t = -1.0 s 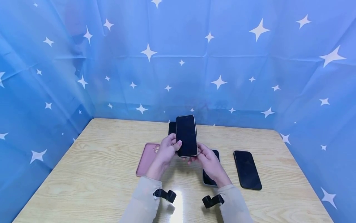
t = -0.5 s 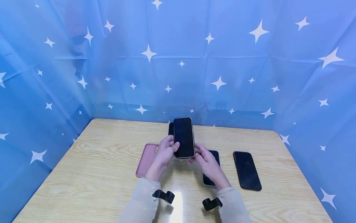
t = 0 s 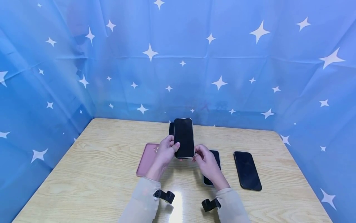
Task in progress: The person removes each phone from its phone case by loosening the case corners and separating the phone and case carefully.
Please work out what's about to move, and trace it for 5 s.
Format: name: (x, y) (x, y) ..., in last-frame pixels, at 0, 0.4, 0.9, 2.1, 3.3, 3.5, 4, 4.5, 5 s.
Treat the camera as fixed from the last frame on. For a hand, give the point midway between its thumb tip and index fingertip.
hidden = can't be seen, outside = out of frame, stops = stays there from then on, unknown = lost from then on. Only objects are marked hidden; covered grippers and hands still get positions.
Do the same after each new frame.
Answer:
black-screen smartphone: (184, 138) (185, 139) (186, 141) (194, 139) (197, 137) stops
black phone case: hidden (183, 140) (183, 141) (177, 147) (174, 159) (173, 160) (172, 162) stops
left hand: (184, 142) (185, 143) (185, 144) (176, 151) (173, 162) (172, 163) (172, 165) stops
right hand: (198, 154) (198, 154) (197, 156) (205, 151) (208, 148) (208, 147) (208, 145) stops

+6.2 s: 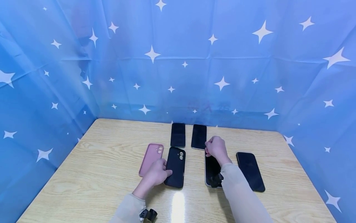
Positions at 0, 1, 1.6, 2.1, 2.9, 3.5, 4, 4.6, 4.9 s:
left hand: (174, 171) (174, 171) (177, 163) (190, 164) (210, 171) (219, 175) (220, 178) (221, 179) (220, 175)
right hand: (211, 144) (213, 146) (217, 149) (222, 149) (230, 150) (230, 150) stops

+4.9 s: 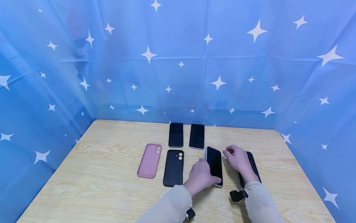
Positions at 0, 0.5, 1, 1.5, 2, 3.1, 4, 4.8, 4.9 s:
black-screen smartphone: (214, 166) (210, 165) (205, 157) (202, 156) (201, 155) (201, 158) (201, 157) (199, 154) (199, 152)
light blue phone case: (214, 167) (210, 165) (204, 158) (201, 156) (201, 155) (201, 158) (201, 158) (198, 154) (198, 152)
left hand: (218, 174) (209, 169) (204, 165) (203, 164) (202, 163) (201, 165) (200, 165) (198, 161) (198, 160)
right hand: (230, 150) (225, 149) (221, 140) (217, 138) (216, 137) (217, 140) (216, 140) (212, 138) (212, 139)

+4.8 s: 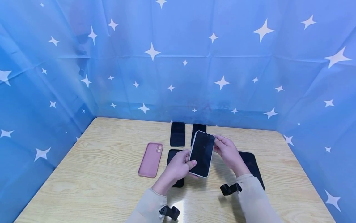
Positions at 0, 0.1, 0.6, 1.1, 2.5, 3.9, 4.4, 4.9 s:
black-screen smartphone: (201, 154) (201, 152) (197, 145) (194, 142) (197, 143) (194, 144) (197, 145) (199, 146)
light blue phone case: (201, 154) (200, 152) (197, 146) (194, 143) (196, 143) (193, 144) stops
left hand: (201, 162) (201, 160) (198, 153) (195, 151) (197, 152) (196, 152) (198, 153) (201, 155)
right hand: (215, 139) (214, 139) (210, 147) (207, 158) (210, 162) (209, 159) (209, 160) (211, 163)

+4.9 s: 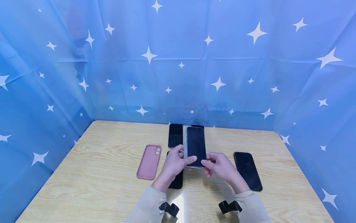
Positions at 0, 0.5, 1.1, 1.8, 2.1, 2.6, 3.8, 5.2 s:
black-screen smartphone: (196, 147) (199, 146) (201, 146) (207, 145) (210, 144) (215, 141) (222, 140) (220, 138)
light blue phone case: (191, 147) (189, 147) (190, 148) (193, 151) (196, 152) (198, 156) (201, 164) (202, 167)
left hand: (198, 156) (195, 155) (195, 155) (196, 158) (197, 161) (198, 164) (202, 172) (202, 175)
right hand: (208, 164) (210, 161) (215, 156) (221, 157) (223, 156) (228, 153) (234, 150) (232, 150)

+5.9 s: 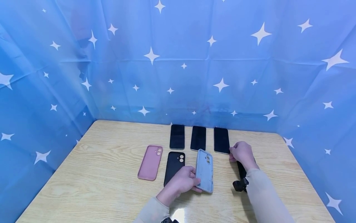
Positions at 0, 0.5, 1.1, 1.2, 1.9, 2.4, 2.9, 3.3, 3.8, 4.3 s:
smartphone in dark case: (244, 172) (244, 172) (244, 172) (244, 172) (244, 172) (244, 172) (252, 175) (252, 174) (248, 172) (238, 165)
left hand: (205, 179) (206, 182) (202, 188) (202, 189) (205, 178) (211, 174) (214, 174) stops
right hand: (236, 151) (236, 149) (241, 150) (242, 150) (255, 154) (256, 159) (254, 166) (255, 165) (254, 159) (246, 150)

